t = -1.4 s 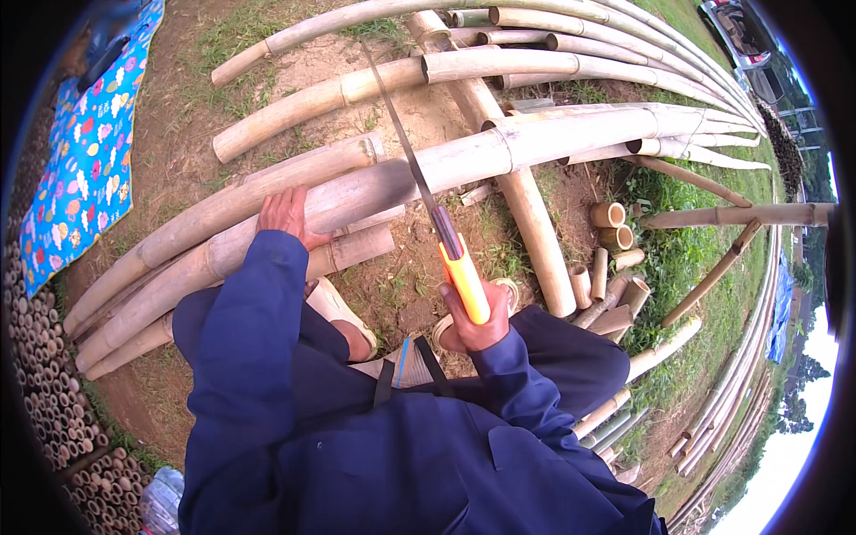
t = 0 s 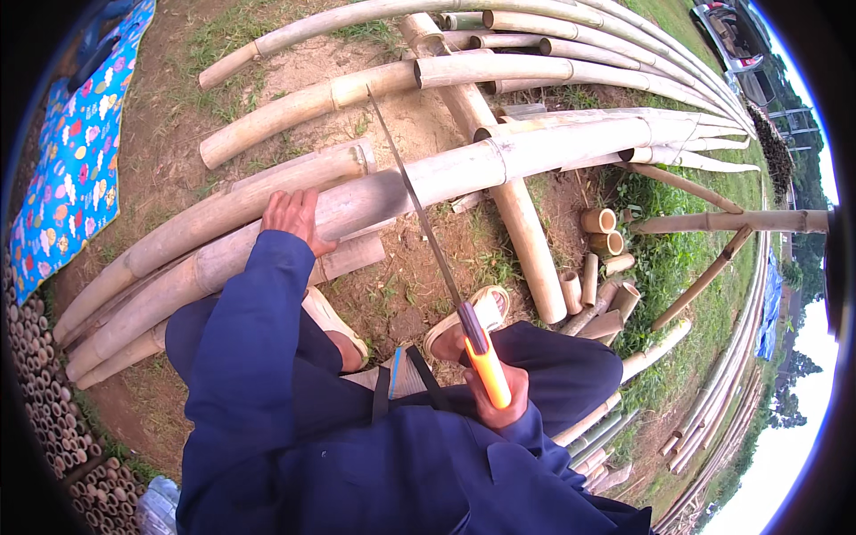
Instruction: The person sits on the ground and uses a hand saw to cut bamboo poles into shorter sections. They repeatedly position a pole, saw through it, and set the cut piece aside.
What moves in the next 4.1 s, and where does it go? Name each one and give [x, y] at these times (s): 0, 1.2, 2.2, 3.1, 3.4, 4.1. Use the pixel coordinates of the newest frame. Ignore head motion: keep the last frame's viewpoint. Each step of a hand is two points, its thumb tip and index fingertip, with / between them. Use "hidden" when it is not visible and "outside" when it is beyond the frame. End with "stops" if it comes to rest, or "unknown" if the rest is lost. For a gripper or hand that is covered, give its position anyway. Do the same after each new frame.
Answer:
hand saw with orange handle: [455, 294] [437, 243] [470, 334] [471, 335] [445, 277] [440, 243]
right hand: [463, 364]/[464, 357] [451, 330]/[456, 335] [476, 398]/[477, 386] [479, 400]/[480, 385] [455, 358]/[458, 355] [453, 335]/[456, 334]

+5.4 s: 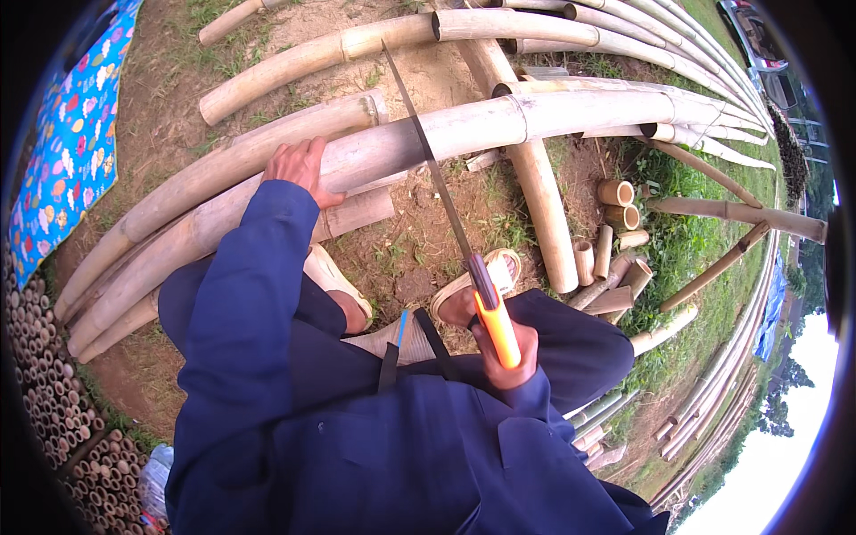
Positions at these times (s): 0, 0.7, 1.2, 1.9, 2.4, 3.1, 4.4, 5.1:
hand saw with orange handle: [465, 250] [462, 259] [476, 300] [443, 197] [449, 223] [468, 266] [459, 236] [478, 287]
right hand: [472, 324]/[475, 319] [472, 340]/[474, 332] [482, 370]/[486, 355] [456, 295]/[461, 289] [465, 315]/[468, 305] [482, 351]/[487, 340] [470, 314]/[476, 309] [490, 362]/[493, 341]

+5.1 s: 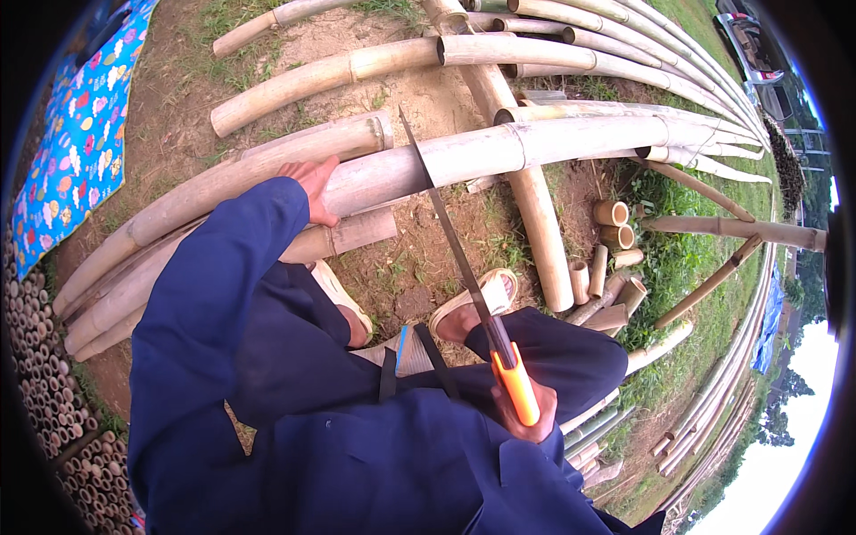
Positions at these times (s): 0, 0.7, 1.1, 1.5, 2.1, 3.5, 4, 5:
hand saw with orange handle: [480, 305] [456, 237] [454, 220] [448, 215] [473, 302] [478, 262] [462, 210] [493, 322]
left hand: [330, 224]/[331, 170] [332, 218]/[335, 162] [338, 218]/[338, 163] [334, 220]/[335, 164] [332, 220]/[327, 166] [343, 216]/[343, 164] stops
right hand: [489, 376]/[492, 355] [470, 330]/[474, 323] [457, 320]/[462, 311] [453, 301]/[460, 291] [476, 366]/[477, 350] [491, 344]/[494, 333] [470, 302]/[474, 295] [507, 389]/[508, 368]

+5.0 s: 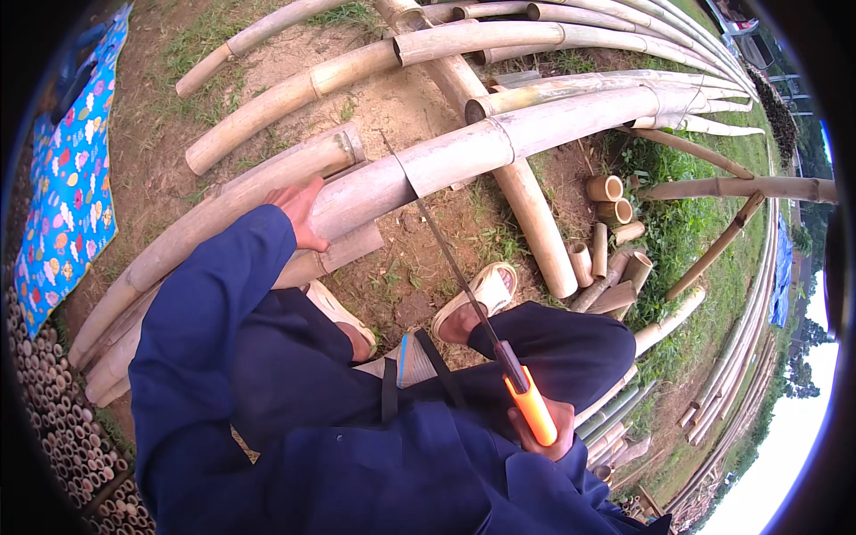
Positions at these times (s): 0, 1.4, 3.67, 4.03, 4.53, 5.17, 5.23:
hand saw with orange handle: [484, 321] [445, 240] [458, 287] [433, 202] [446, 241] [474, 317] [457, 270]
long thick pale bamboo pole: [425, 166] [425, 157] [411, 165] [428, 153] [415, 146] [416, 157] [418, 157]
left hand: [319, 243]/[315, 183] [343, 226]/[332, 172] [334, 224]/[334, 170] [340, 221]/[339, 168] [332, 213]/[333, 162] [336, 225]/[338, 171] [338, 225]/[338, 171]
right hand: [507, 388]/[505, 367] [470, 333]/[475, 320] [458, 299]/[462, 292] [457, 298]/[462, 295] [466, 324]/[469, 318] [492, 383]/[493, 368] [471, 336]/[472, 325]

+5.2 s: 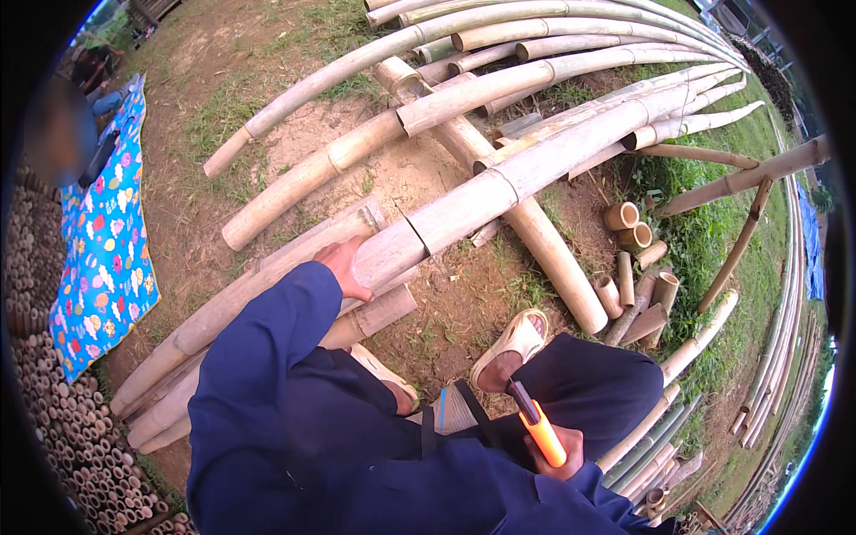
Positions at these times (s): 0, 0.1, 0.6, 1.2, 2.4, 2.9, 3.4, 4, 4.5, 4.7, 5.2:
hand saw with orange handle: [500, 369] [481, 328] [432, 255] [438, 251] [482, 338] [496, 358] [505, 375] [456, 292] [435, 263] [489, 358] [488, 353]
long thick pale bamboo pole: [433, 225] [435, 225] [438, 224] [442, 219] [427, 220] [426, 219] [429, 219] [426, 215] [422, 216] [404, 210] [419, 215]
left hand: [368, 296]/[364, 245] [369, 295]/[365, 245] [375, 292]/[362, 251] [374, 284]/[360, 243] [358, 298]/[353, 243] [358, 292]/[352, 243] [356, 295]/[351, 246] [354, 285]/[346, 230] [350, 288]/[346, 235] [342, 287]/[336, 233] [347, 292]/[339, 238]
right hand: [521, 427]/[522, 414] [500, 386]/[499, 376] [458, 322]/[464, 311] [460, 320]/[470, 313] [510, 407]/[511, 393] [521, 423]/[521, 412] [523, 425]/[523, 410] [481, 359]/[483, 353] [469, 348]/[472, 344] [510, 420]/[512, 409] [502, 403]/[503, 393]

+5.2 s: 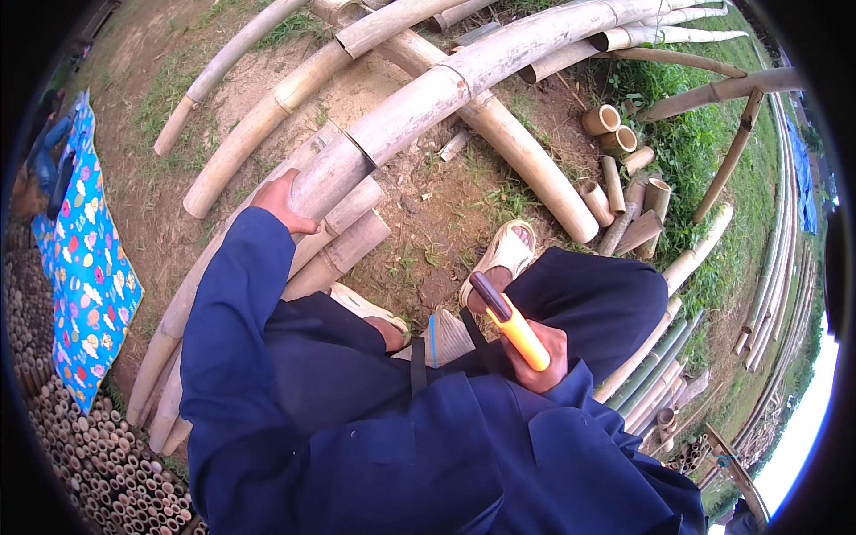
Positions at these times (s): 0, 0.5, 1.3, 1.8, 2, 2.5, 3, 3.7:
hand saw with orange handle: [469, 270] [411, 192] [500, 224] [507, 226] [521, 215] [536, 208] [492, 247] [417, 215]
long thick pale bamboo pole: [377, 135] [392, 140] [391, 147] [382, 144] [398, 132] [388, 133] [373, 121] [384, 140]
left hand: [312, 229]/[297, 176] [320, 234]/[311, 183] [330, 227]/[304, 168] [326, 223]/[310, 170] [329, 217]/[318, 163] [338, 217]/[312, 164] [325, 220]/[311, 162] [335, 227]/[312, 181]
right hand: [493, 325]/[493, 314] [449, 266]/[451, 258] [522, 308]/[526, 294] [530, 312]/[533, 296] [544, 312]/[544, 291] [551, 303]/[551, 283] [524, 333]/[526, 319] [473, 290]/[475, 284]

